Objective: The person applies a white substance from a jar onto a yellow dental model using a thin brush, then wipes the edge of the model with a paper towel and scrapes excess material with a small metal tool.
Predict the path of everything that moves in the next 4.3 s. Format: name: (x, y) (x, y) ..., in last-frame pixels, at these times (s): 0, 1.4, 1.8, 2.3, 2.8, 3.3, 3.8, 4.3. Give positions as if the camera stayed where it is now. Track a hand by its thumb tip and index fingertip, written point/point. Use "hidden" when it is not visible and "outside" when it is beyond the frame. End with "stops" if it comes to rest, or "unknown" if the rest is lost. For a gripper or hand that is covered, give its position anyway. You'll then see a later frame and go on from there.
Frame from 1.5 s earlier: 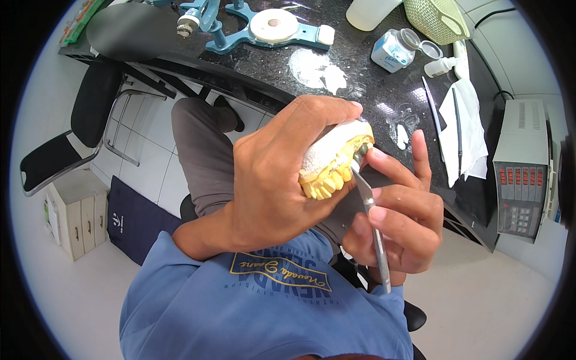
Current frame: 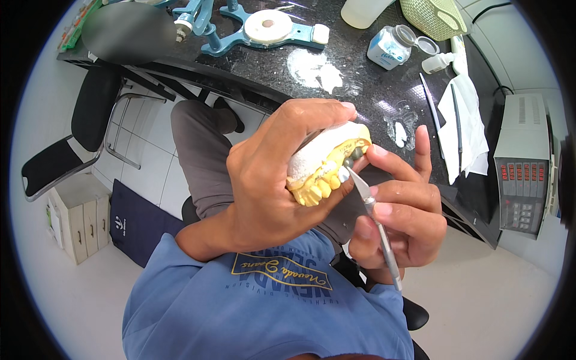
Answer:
yellow dental model with white base: (328, 163) (329, 169) (329, 167) (320, 153) (334, 130) (338, 111) (337, 103) (302, 109)
small metal scraping tool: (378, 227) (387, 234) (385, 233) (462, 231) (492, 131) (447, 115) stops
thin dark-handled brush: (457, 124) (457, 124) (457, 124) (457, 124) (457, 124) (470, 97) (500, 93) hidden
left hand: (347, 157)/(344, 107) (359, 162)/(346, 107) (360, 160)/(349, 104) (353, 153)/(341, 102) (325, 125)/(336, 91) (346, 148)/(311, 69) (345, 144)/(312, 64) (324, 152)/(278, 72)
right hand: (354, 206)/(384, 206) (365, 230)/(389, 212) (361, 229)/(387, 213) (460, 216)/(480, 194) (480, 150)/(493, 135) (464, 139)/(469, 130) (489, 142)/(493, 131) unknown

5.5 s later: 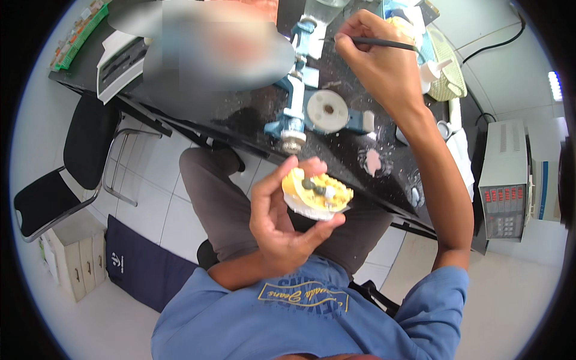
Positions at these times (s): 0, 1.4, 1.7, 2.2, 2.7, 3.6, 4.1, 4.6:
yellow dental model with white base: (316, 193) (400, 194) (403, 194) (407, 194) (406, 192) (405, 193) (403, 190) (400, 194)
thin dark-handled brush: (371, 41) (454, 216) (451, 215) (451, 214) (449, 215) (450, 215) (460, 208) (454, 210)
left hand: (343, 218)/(292, 158) (414, 221)/(384, 153) (415, 224)/(384, 152) (416, 233)/(391, 156) (418, 223)/(387, 150) (420, 216)/(378, 144) (402, 214)/(396, 149) (392, 215)/(403, 161)
right hand: (339, 36)/(346, 33) (437, 209)/(440, 206) (431, 212)/(436, 209) (430, 213)/(436, 209) (428, 213)/(435, 209) (429, 212)/(435, 209) (453, 219)/(451, 210) (443, 219)/(447, 210)

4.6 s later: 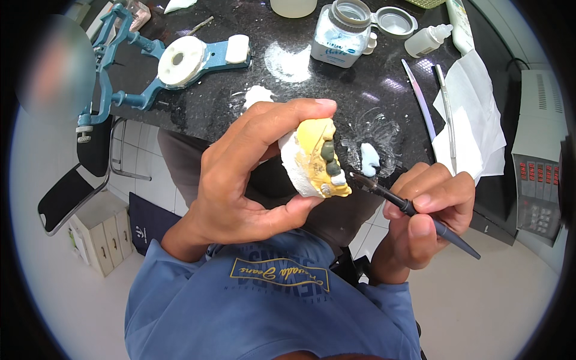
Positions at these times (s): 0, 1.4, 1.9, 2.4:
yellow dental model with white base: (315, 159) (316, 162) (250, 178) (224, 191)
thin dark-handled brush: (416, 211) (452, 207) outside hidden
left hand: (312, 195)/(311, 99) (309, 192)/(315, 106) (288, 217)/(221, 132) (255, 225)/(201, 142)
right hand: (413, 217)/(428, 197) (461, 222)/(460, 190) unknown

